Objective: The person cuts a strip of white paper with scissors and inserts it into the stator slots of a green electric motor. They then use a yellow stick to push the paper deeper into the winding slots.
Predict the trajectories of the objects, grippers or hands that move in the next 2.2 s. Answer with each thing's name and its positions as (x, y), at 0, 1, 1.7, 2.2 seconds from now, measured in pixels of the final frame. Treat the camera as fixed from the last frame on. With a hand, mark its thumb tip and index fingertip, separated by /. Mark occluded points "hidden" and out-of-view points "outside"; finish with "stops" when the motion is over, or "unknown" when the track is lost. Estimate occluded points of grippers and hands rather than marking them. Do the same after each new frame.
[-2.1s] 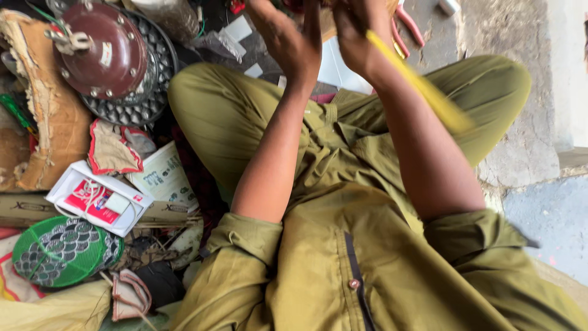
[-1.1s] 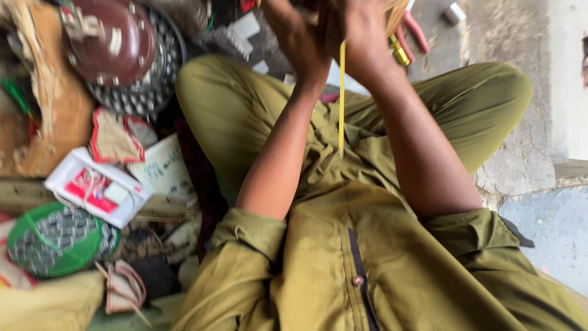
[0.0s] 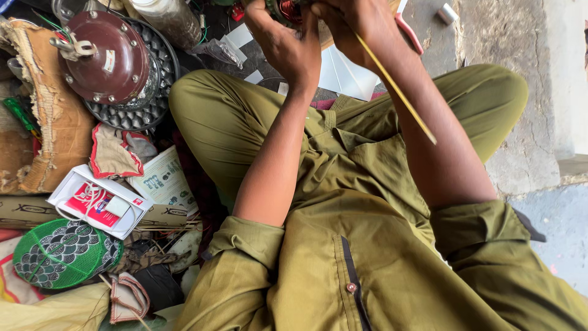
thin yellow stick: (395, 88) (405, 63) (409, 86) (407, 81)

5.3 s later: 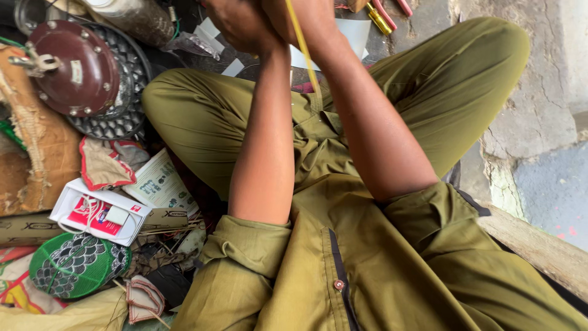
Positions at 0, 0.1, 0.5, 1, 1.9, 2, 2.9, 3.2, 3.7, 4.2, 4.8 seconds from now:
thin yellow stick: hidden hidden hidden (388, 58) (389, 69) (398, 62) (365, 70) (314, 114) (403, 64) (335, 83) (349, 88)

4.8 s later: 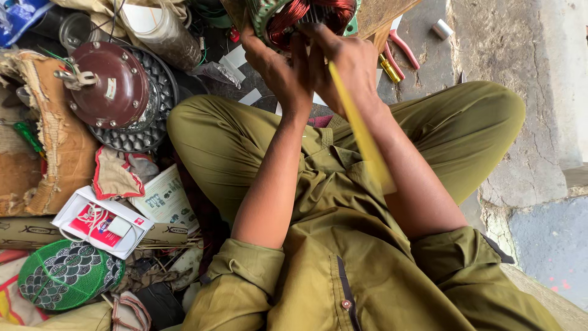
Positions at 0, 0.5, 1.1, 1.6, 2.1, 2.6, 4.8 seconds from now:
thin yellow stick: (359, 126) (396, 119) (376, 122) (392, 111) (315, 91) (395, 111) (337, 90)
left hand: (300, 32)/(253, 16) (303, 31)/(252, 14) (301, 31)/(252, 18) (301, 31)/(253, 17) (307, 28)/(254, 18) (302, 35)/(256, 18) (269, 23)/(247, 28)
right hand: (315, 45)/(305, 28) (324, 42)/(313, 28) (313, 42)/(302, 26) (317, 38)/(306, 24) (305, 34)/(308, 26) (313, 36)/(306, 23) (287, 32)/(296, 41)

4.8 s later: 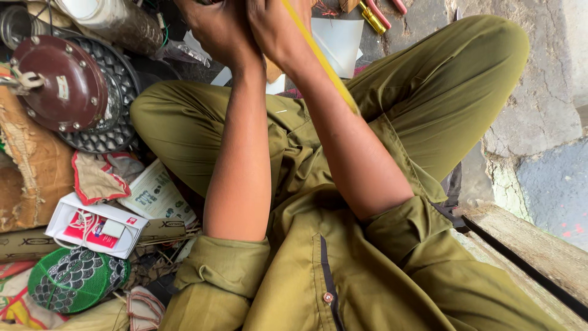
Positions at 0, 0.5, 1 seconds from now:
thin yellow stick: (319, 53) (322, 58) (325, 64)
left hand: outside outside/(233, 9) outside

